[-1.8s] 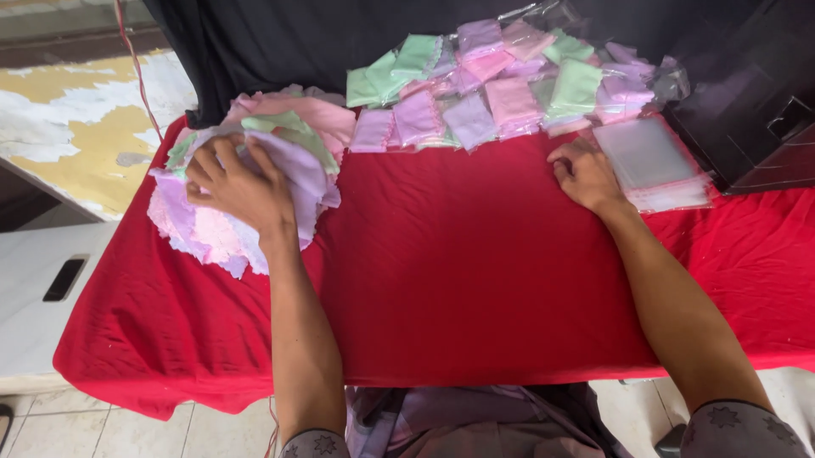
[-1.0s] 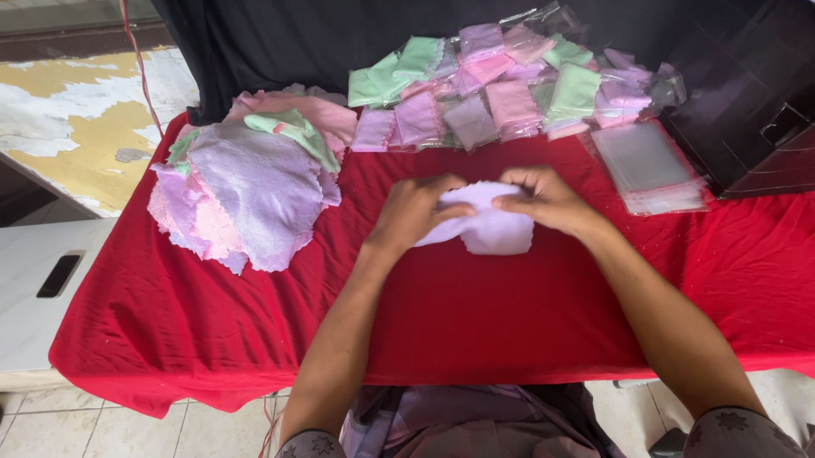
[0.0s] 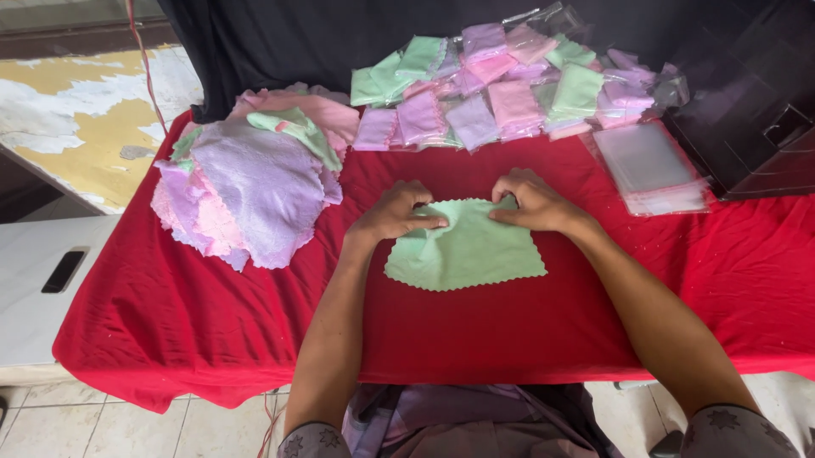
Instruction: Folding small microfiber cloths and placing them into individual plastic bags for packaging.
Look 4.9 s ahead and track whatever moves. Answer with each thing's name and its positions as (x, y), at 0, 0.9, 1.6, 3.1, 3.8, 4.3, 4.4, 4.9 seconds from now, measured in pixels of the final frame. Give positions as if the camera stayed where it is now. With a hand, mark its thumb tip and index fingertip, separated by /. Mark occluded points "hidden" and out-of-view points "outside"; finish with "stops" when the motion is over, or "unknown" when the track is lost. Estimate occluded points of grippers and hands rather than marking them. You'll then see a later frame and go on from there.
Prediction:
lavender and green microfiber cloth: (466, 246) (462, 212) (466, 213) (481, 210) stops
left hand: (442, 224)/(432, 212) (466, 208)/(454, 184) (409, 187)/(392, 184) (437, 187)/(447, 184) (452, 177)/(464, 181) (437, 181)/(443, 174) (443, 195)/(449, 193) (475, 236)/(472, 191)
right hand: (490, 219)/(496, 203) (464, 213)/(456, 187) (452, 252)/(438, 222) (479, 232)/(469, 235) (443, 270)/(424, 234) (446, 283)/(430, 244) (444, 286)/(429, 243) (509, 217)/(512, 188)

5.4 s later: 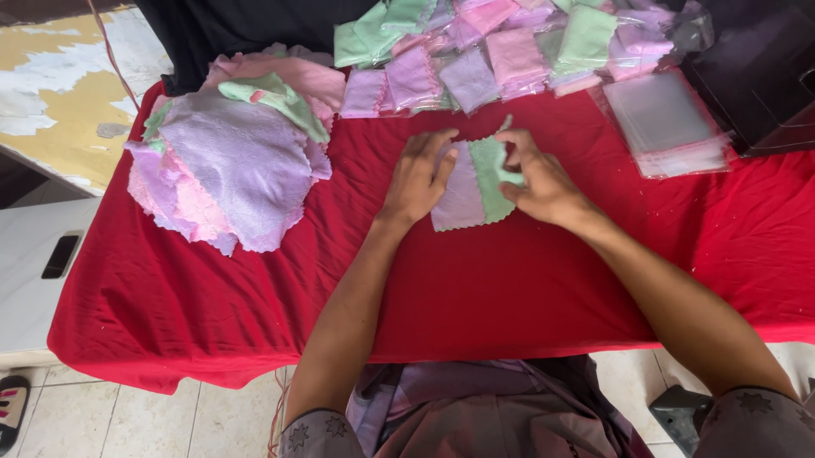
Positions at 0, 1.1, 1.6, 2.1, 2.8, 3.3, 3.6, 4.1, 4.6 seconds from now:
lavender and green microfiber cloth: (476, 182) (452, 180) (448, 182) (456, 184) (455, 178) (463, 171) (463, 172) (464, 167) (469, 163)
left hand: (456, 151)/(459, 130) (421, 162)/(415, 136) (467, 171)/(475, 165) (454, 158)/(445, 135) (453, 138)/(443, 118) (430, 167)/(417, 129) (440, 167)/(428, 157) (459, 152)/(427, 121) (477, 151)/(457, 128)
right hand: (505, 187)/(501, 140) (452, 219)/(453, 225) (446, 239)/(428, 208) (475, 253)/(439, 240) (469, 160)/(481, 134) (481, 157)/(488, 144) (478, 161)/(488, 152) (479, 149)/(481, 144) (478, 147)/(473, 121)

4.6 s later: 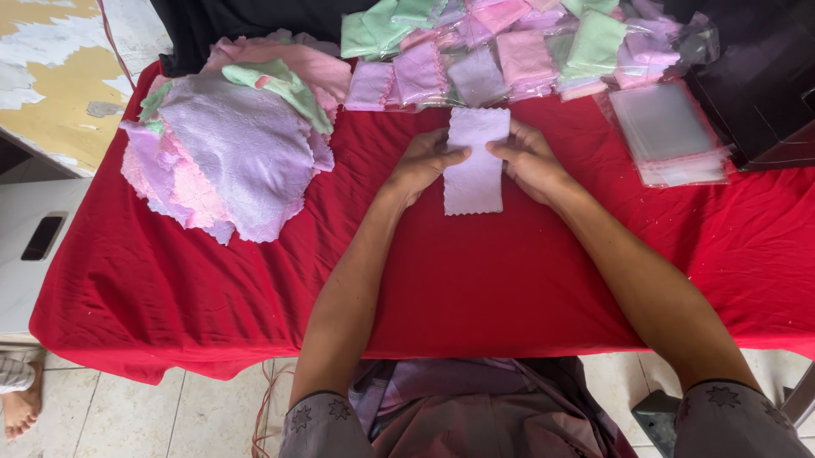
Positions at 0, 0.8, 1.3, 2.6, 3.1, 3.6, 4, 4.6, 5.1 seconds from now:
lavender and green microfiber cloth: (475, 162) (473, 165) (475, 180) (479, 189) (474, 191) (490, 191) (480, 193) stops
clear plastic bag: hidden hidden hidden hidden hidden (658, 117) (711, 71) (489, 148) (485, 136)
left hand: (485, 150)/(464, 126) (460, 167)/(455, 141) (452, 171)/(455, 157) (466, 166)/(474, 153) (468, 198)/(466, 154) (505, 211)/(508, 175) (475, 165)/(487, 142) (479, 162)/(473, 158) (459, 141)/(447, 143)
right hand: (485, 145)/(481, 120) (483, 166)/(482, 141) (490, 163)/(487, 152) (494, 170)/(471, 155) (480, 188)/(469, 152) (625, 134)/(657, 116) (674, 108)/(708, 100) (517, 169)/(513, 156) (510, 143)/(505, 141)

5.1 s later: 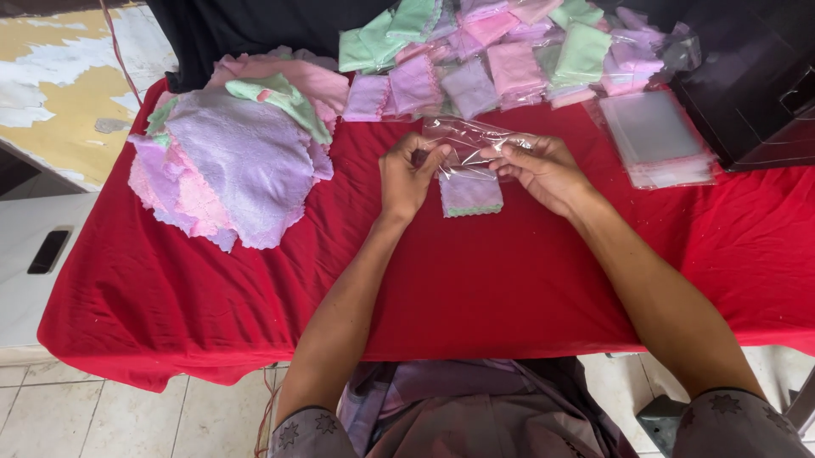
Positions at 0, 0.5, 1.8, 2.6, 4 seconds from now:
lavender and green microfiber cloth: (471, 193) (471, 193) (466, 183) (463, 178) (471, 177)
clear plastic bag: (476, 142) (421, 142) (407, 146) (421, 130) (435, 129)
left hand: (452, 148)/(440, 150) (430, 137)/(385, 105) (397, 124)/(362, 92) (433, 133)/(449, 114) (459, 148)/(450, 108)
right hand: (500, 149)/(496, 148) (452, 196)/(430, 177) (471, 171)/(477, 146) (469, 169)/(485, 138) (473, 164)/(489, 137)

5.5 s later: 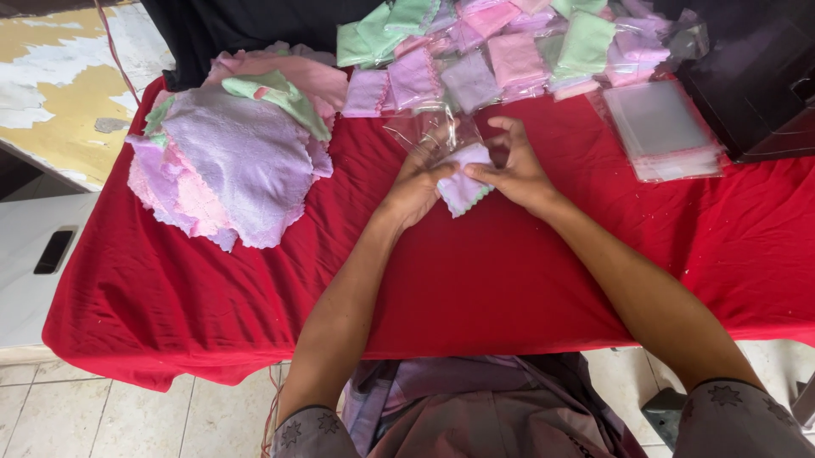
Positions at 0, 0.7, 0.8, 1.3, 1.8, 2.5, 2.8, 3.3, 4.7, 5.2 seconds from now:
lavender and green microfiber cloth: (463, 178) (441, 158) (444, 159) (444, 155) (428, 158) (431, 159) (433, 158) (424, 158) (422, 153) (429, 149)
clear plastic bag: (433, 132) (408, 124) (409, 124) (415, 129) (412, 136) (417, 138) (423, 136) (415, 143) (421, 152) (432, 153)
left hand: (467, 164)/(464, 124) (422, 134)/(424, 107) (427, 135)/(429, 105) (396, 113)/(439, 103) (346, 124)/(425, 98) (372, 128)/(442, 116) (376, 118)/(441, 116) (393, 127)/(438, 117) (379, 116)/(435, 107) (397, 116)/(443, 111)
right hand: (468, 169)/(495, 123) (459, 180)/(442, 154) (463, 172)/(444, 152) (463, 163)/(446, 143) (434, 203)/(426, 161) (436, 205)/(422, 154) (440, 203)/(426, 151) (434, 205)/(418, 157) (440, 205)/(416, 163) (445, 195)/(423, 155)

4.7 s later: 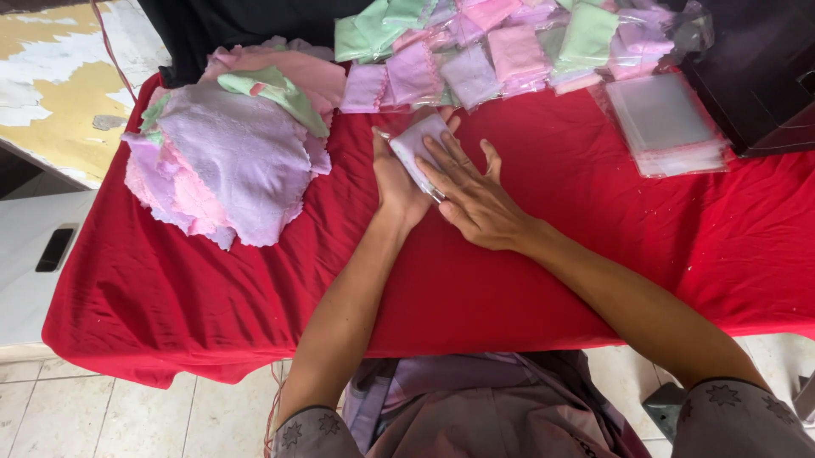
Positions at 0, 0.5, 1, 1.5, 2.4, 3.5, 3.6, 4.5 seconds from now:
lavender and green microfiber cloth: (422, 151) (428, 148) (426, 174) (404, 117) (453, 151) (450, 161) (450, 162) (608, 1)
clear plastic bag: (420, 150) (431, 151) (430, 176) (409, 103) (449, 134) (449, 146) (449, 145) (614, 4)
left hand: (378, 113)/(435, 104) (396, 113)/(443, 108) (431, 151)/(434, 158) (404, 119)/(394, 113) (421, 128)/(425, 141) (425, 130)/(416, 118) (423, 130)/(411, 115) (437, 162)/(433, 140)
right hand: (439, 204)/(416, 162) (445, 194)/(422, 153) (439, 220)/(414, 193) (473, 167)/(458, 135) (466, 148)/(465, 145) (472, 154)/(471, 142) (473, 153)/(465, 149) (616, 47)/(608, 26)

